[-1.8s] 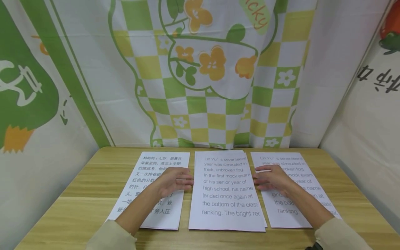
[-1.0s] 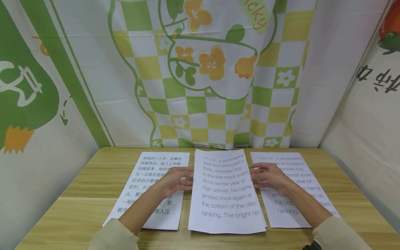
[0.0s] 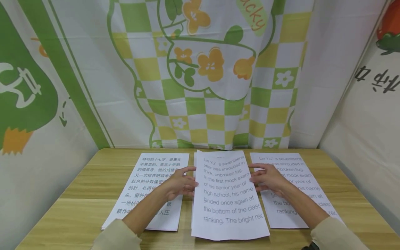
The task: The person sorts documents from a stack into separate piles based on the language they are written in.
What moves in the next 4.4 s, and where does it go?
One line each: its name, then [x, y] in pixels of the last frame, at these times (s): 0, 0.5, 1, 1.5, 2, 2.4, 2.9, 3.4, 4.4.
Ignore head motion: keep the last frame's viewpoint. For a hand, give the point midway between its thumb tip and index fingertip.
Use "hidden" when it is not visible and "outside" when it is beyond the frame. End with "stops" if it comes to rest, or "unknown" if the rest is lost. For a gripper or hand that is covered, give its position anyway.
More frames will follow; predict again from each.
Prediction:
white sheet with English text: [226, 193] [229, 192] [240, 193] [251, 193] [263, 194] [270, 194] [277, 193] [284, 190] [292, 188]
left hand: [192, 175] [195, 173] [204, 172] [213, 171] [225, 172] [229, 174] [237, 177] [244, 180] [252, 181]
right hand: [243, 171] [246, 170] [255, 169] [264, 167] [272, 169] [281, 169] [287, 167] [294, 166] [306, 169]

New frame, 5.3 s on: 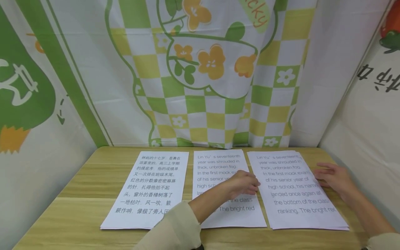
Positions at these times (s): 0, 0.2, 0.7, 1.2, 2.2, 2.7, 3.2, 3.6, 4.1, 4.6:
white sheet with English text: [224, 186] [224, 186] [224, 186] [224, 186] [224, 186] [224, 186] [224, 186] [227, 191] [228, 192] [231, 192]
left hand: [251, 181] [249, 180] [243, 181] [227, 179] [194, 174] [189, 176] [188, 174] [187, 175] [186, 172] [188, 170]
right hand: [308, 167] [305, 166] [283, 167] [266, 169] [252, 172] [251, 173] [250, 174] stops

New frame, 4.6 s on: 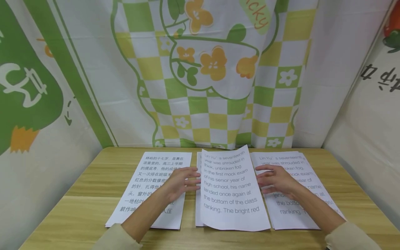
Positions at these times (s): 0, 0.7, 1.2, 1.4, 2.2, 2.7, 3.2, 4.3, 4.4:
white sheet with English text: [230, 187] [231, 188] [230, 188] [231, 188] [230, 187] [222, 184] [214, 183] [188, 181] [188, 181]
left hand: [191, 170] [198, 177] [198, 177] [197, 177] [196, 177] [188, 175] [179, 170] [156, 170] [155, 170]
right hand: [250, 173] [248, 175] [248, 176] [248, 175] [249, 173] [242, 168] [233, 165] [212, 164] [211, 164]

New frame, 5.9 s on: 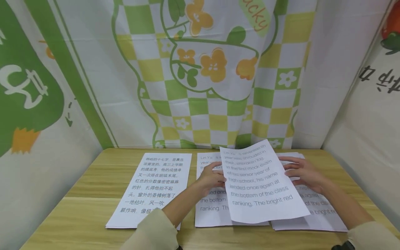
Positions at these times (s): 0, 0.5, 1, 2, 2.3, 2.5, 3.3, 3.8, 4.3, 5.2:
white sheet with English text: [257, 179] [289, 181] [292, 185] stops
left hand: [218, 170] [251, 177] [253, 180] [200, 163] [190, 166] [187, 167] [183, 169] [183, 169] [184, 168] [189, 171]

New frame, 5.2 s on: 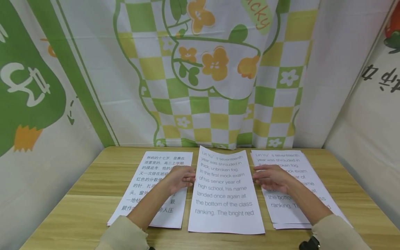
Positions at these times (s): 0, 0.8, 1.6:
white sheet with English text: [224, 189] [228, 191] [236, 187]
left hand: [190, 170] [195, 173] [200, 169]

